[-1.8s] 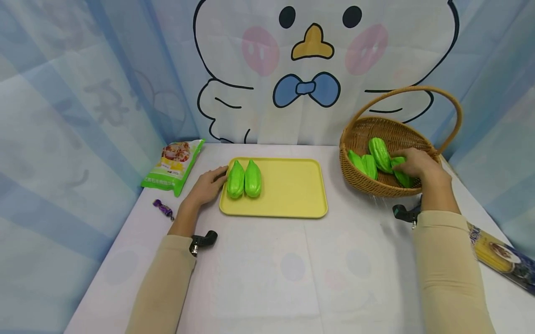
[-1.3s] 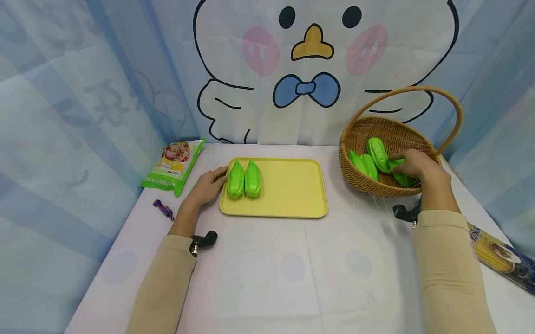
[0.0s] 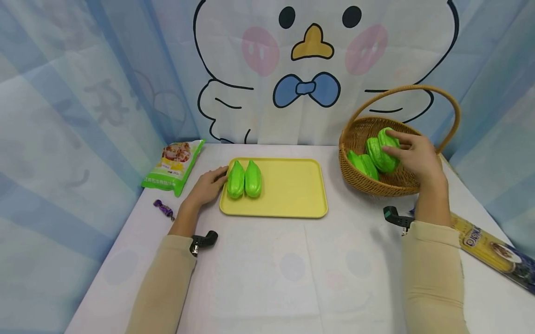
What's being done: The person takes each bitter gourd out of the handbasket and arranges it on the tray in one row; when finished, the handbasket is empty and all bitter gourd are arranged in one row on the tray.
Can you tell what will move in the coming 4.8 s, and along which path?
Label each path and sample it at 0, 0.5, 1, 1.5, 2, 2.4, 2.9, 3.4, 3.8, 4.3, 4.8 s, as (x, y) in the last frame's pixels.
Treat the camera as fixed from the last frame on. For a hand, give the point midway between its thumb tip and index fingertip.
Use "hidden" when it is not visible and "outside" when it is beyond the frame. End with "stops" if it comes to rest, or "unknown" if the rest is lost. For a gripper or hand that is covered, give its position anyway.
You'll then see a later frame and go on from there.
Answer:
green bitter gourd: (388, 149) (375, 142) (356, 143) (351, 144) (322, 149) (301, 160) (291, 167) (281, 175) (275, 179) (272, 180) (271, 182)
right hand: (383, 138) (372, 131) (353, 132) (349, 135) (320, 144) (299, 156) (289, 163) (279, 170) (272, 174) stops

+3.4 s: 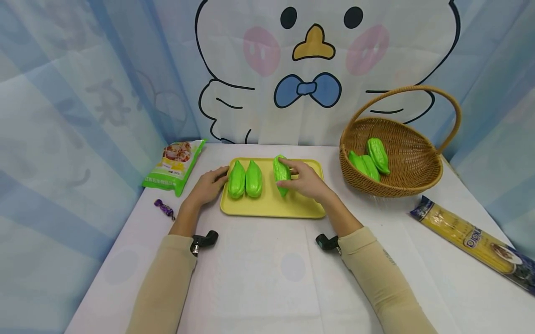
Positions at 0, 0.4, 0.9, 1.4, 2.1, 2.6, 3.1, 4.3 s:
green bitter gourd: (282, 175) (275, 179) (272, 181) stops
right hand: (279, 170) (272, 174) (271, 176) (269, 177) (267, 178) (267, 178) (269, 176) (317, 147)

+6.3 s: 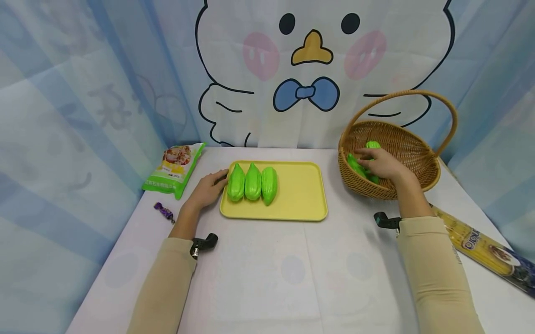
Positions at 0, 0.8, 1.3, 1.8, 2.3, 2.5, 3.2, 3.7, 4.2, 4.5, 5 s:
green bitter gourd: (356, 166) (355, 166) (355, 165) (356, 162) (360, 157) (364, 154) (359, 146) (335, 154) (312, 164) (303, 170) (294, 179)
right hand: (356, 156) (354, 159) (353, 162) (356, 156) (361, 149) (366, 145) (367, 136) (341, 146) (315, 156) (305, 162) (295, 170)

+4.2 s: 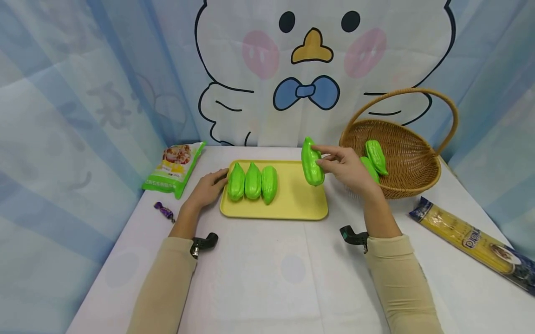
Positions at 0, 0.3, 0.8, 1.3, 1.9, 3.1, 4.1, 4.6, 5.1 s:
green bitter gourd: (312, 163) (303, 169) (294, 178) (288, 183) stops
right hand: (315, 155) (305, 161) (295, 169) (288, 173) (287, 174) (286, 175) (284, 175) (285, 175) (291, 165)

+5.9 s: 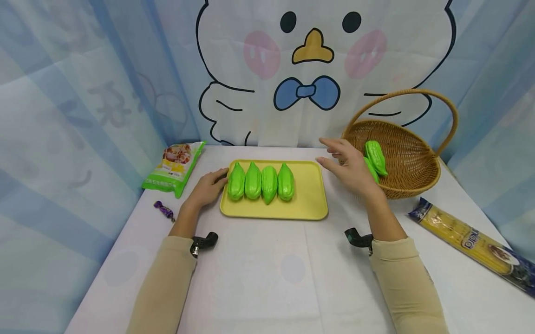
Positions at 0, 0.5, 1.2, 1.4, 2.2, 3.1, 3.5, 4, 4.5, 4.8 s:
right hand: (320, 150) (354, 141) (369, 144) (369, 145) (365, 155) (366, 163) (366, 163) (363, 163) stops

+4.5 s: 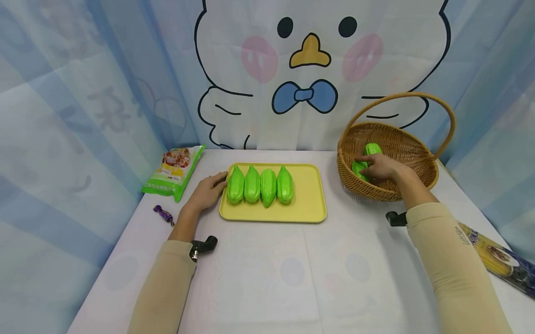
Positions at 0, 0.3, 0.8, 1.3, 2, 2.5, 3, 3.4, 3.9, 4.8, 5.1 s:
green bitter gourd: (360, 170) (360, 169) (363, 166) (365, 157) (357, 151) (335, 161) (316, 173) (308, 177) (304, 181) (301, 185) (300, 186)
right hand: (358, 165) (358, 163) (362, 157) (363, 146) (360, 141) (336, 153) (315, 163) (307, 168) (303, 172) (301, 176) (301, 176)

